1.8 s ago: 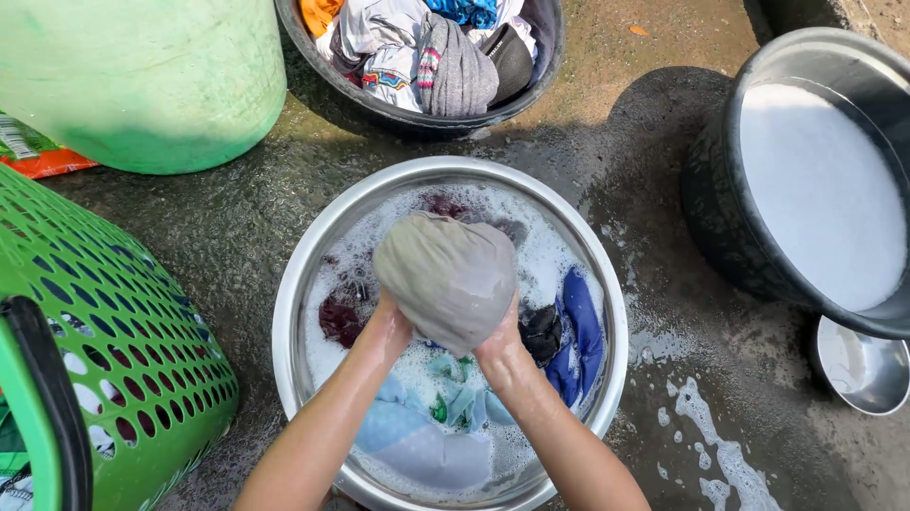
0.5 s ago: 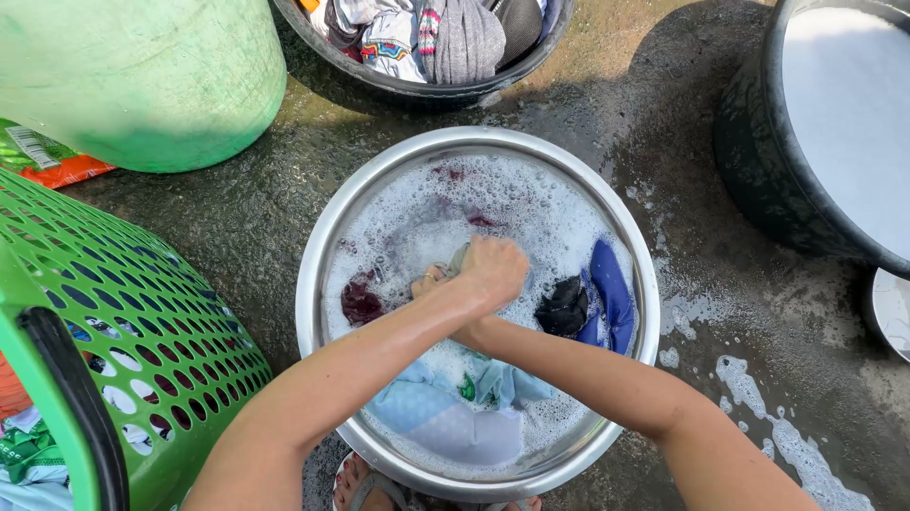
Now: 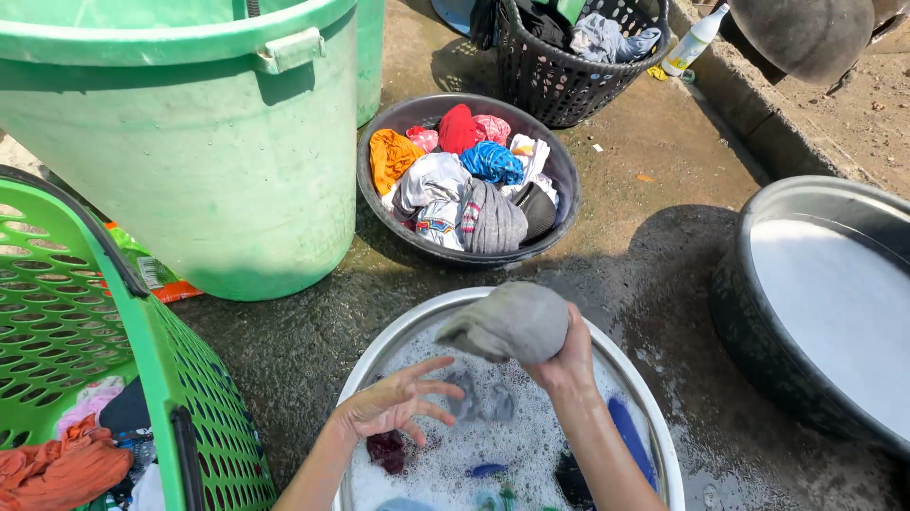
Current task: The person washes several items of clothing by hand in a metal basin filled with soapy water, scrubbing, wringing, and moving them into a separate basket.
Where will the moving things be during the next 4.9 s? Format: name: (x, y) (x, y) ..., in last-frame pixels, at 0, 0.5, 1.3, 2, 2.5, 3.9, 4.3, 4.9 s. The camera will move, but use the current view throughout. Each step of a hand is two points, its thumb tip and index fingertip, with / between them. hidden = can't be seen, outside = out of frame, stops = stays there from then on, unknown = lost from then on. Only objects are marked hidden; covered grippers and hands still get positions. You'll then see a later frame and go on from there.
grey-beige garment: (509, 322) (452, 153) stops
maroon garment: (385, 450) (385, 450) (474, 352) (557, 357) (517, 352) (525, 361) (539, 379) (574, 366)
left hand: (410, 385)/(452, 361) (432, 331)/(440, 329) (435, 340)/(455, 344) (505, 400)/(509, 358) (469, 323)/(455, 294) (483, 353)/(478, 342) (496, 373)/(475, 370) (432, 367)/(472, 357)
right hand: (556, 299)/(526, 285) (492, 278)/(496, 275) (414, 354)/(425, 373) (583, 336)/(571, 334) (584, 327)/(579, 332) (507, 378)/(505, 358) (544, 376)/(533, 375) (630, 345)/(646, 357)

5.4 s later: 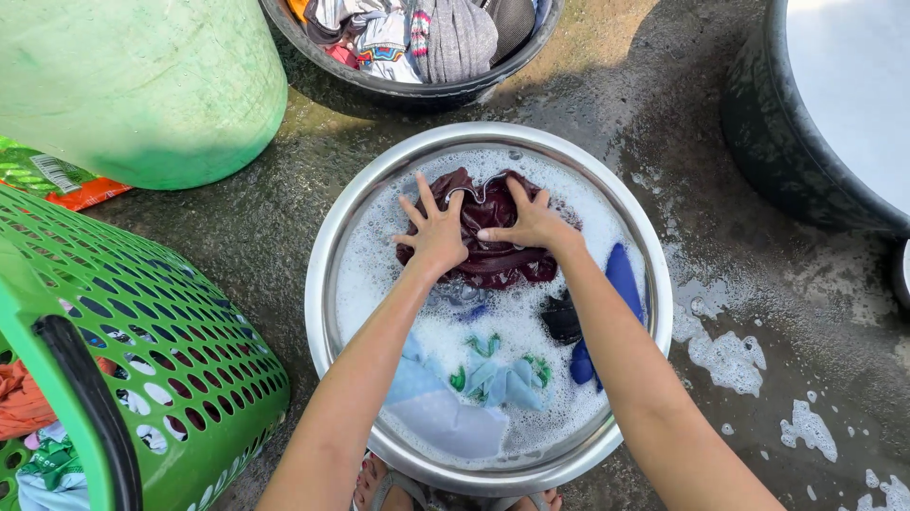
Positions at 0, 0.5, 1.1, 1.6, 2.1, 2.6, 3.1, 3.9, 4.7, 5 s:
maroon garment: (486, 234) (479, 251) (459, 215) (612, 117) (477, 227) (509, 282) (485, 242) (506, 206) (462, 226) (492, 217)
left hand: (453, 253)/(462, 195) (462, 298)/(456, 265) (436, 238)/(433, 198) (409, 125)/outside (454, 257)/(463, 229) (445, 283)/(460, 267) (520, 201)/(526, 163) (482, 149)/(502, 131) (446, 186)/(468, 179) (467, 156)/(483, 149)
right hand: (482, 243)/(512, 178) (489, 283)/(499, 248) (519, 221)/(515, 211) (860, 26)/outside (479, 266)/(504, 207) (514, 280)/(515, 247) (476, 260)/(504, 222) (585, 209)/(542, 236) (538, 256)/(478, 251) (577, 199)/(541, 186)

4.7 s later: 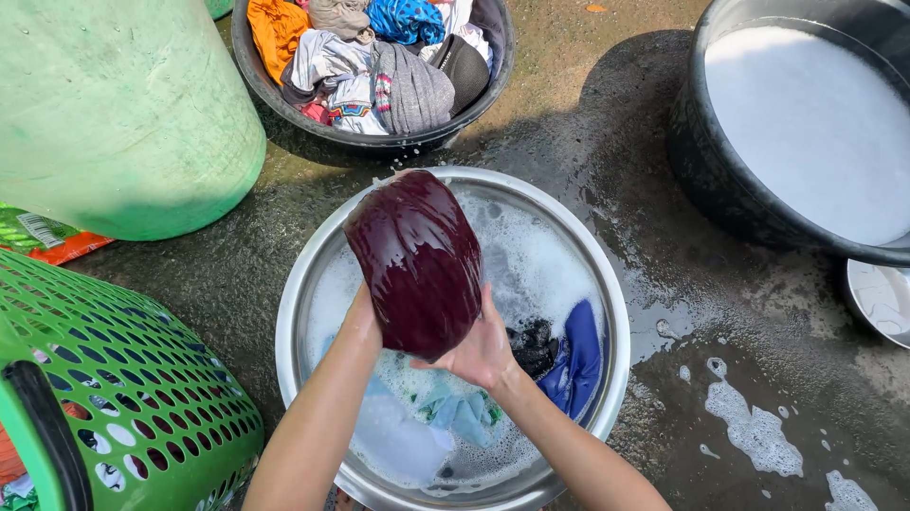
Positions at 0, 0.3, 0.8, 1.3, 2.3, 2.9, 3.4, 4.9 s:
maroon garment: (417, 264) (439, 254) (424, 285) (428, 269) outside hidden hidden hidden
blue underwear with black waistband: hidden hidden hidden hidden hidden hidden (417, 256) (431, 282)
left hand: (400, 229)/(420, 221) (411, 201)/(426, 195) (465, 240)/(463, 241) (491, 281)/(492, 275) outside (429, 316)/(418, 290) (368, 230)/(361, 222) (428, 313)/(397, 244)
right hand: (489, 288)/(432, 287) (518, 234)/(487, 223) (416, 358)/(413, 339) (403, 322)/(405, 312) outside (427, 286)/(438, 282) (483, 265)/(497, 244) (457, 249)/(470, 250)

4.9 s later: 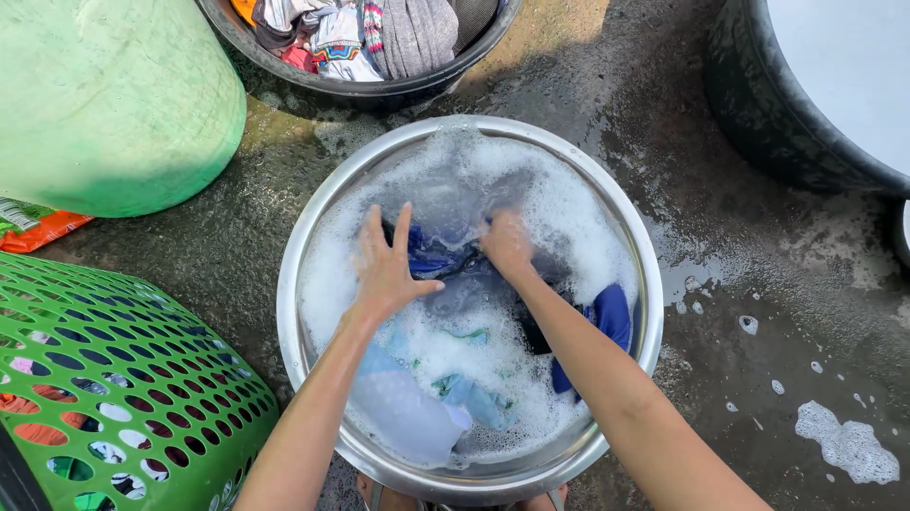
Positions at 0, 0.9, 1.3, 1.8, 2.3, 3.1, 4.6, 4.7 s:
blue underwear with black waistband: (441, 253) (454, 226) (436, 296) (431, 164) outside stops
light blue shirt with green trim: (427, 397) (427, 397) (427, 397) (427, 397) (427, 397) (467, 253) (461, 236) (469, 243)
left hand: (439, 287)/(402, 213) (423, 197)/(435, 200) (482, 287)/(472, 292) (324, 117)/(382, 139) (365, 125)/(378, 124) (488, 321)/(459, 264) (409, 272)/(394, 241) (409, 279)/(401, 246)
right hand: (467, 215)/(482, 215) (474, 193)/(467, 203) (429, 358)/(427, 354) (460, 149)/(448, 148) (370, 280)/(372, 267) (498, 266)/(483, 203) (476, 260)/(505, 242) (475, 287)/(482, 261)

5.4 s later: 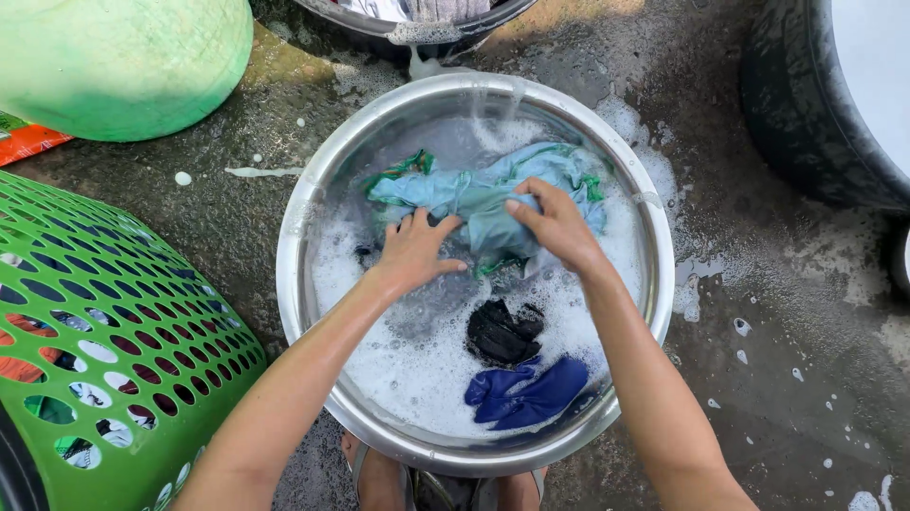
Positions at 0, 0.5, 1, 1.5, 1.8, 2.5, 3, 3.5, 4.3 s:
light blue shirt with green trim: (483, 202) (529, 196) (516, 206) (515, 157) (496, 178) (487, 182) (497, 148) (498, 198) (516, 199)
left hand: (463, 267)/(459, 219) (471, 235)/(445, 209) (421, 156)/(412, 152) (396, 78)/(389, 47) (432, 164)/(433, 153) (487, 210)/(444, 160) (455, 152)/(461, 163) (414, 146)/(402, 138) (475, 233)/(442, 148)
right hand: (508, 206)/(514, 204) (518, 240)/(545, 224) (621, 199)/(630, 169) (575, 186)/(568, 172) (541, 203)/(556, 196) (499, 202)/(528, 192) (454, 224)/(467, 205) (516, 205)/(518, 207) (532, 204)/(559, 173)

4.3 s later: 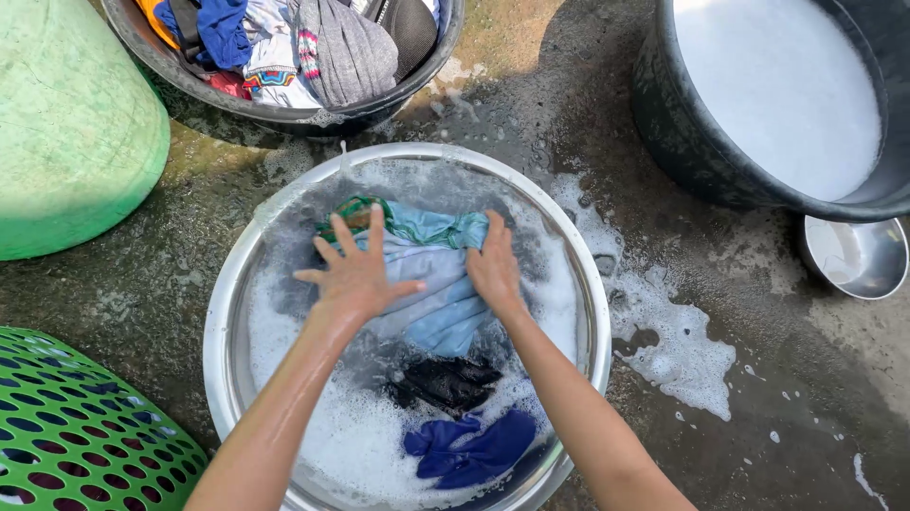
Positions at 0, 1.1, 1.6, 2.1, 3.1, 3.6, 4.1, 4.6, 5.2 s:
light blue shirt with green trim: (424, 277) (605, 246) (497, 306) (430, 259) (405, 341) (466, 294) outside hidden hidden
dark blue garment: (472, 447) (472, 447) (472, 447) (472, 447) (472, 447) (472, 447) (472, 447) (443, 438) (436, 350)
small black garment: (448, 383) (448, 383) (448, 383) (448, 383) (448, 383) (448, 383) (448, 383) (423, 362) (463, 283)
left hand: (419, 289)/(372, 212) (440, 236)/(422, 188) (580, 378)/(624, 321) (363, 228)/(405, 217) (442, 292)/(441, 298) (415, 273)/(425, 267) (344, 60)/(335, 28) (427, 331)/(431, 306) (385, 324)/(405, 312)
right hand: (473, 247)/(493, 213) (699, 235)/(664, 211) (481, 308)/(459, 300) (486, 233)/(444, 218) (389, 378)/(384, 365) (515, 278)/(493, 277) (484, 48)/(492, 56) (443, 377)/(406, 347) (449, 363)/(441, 308)

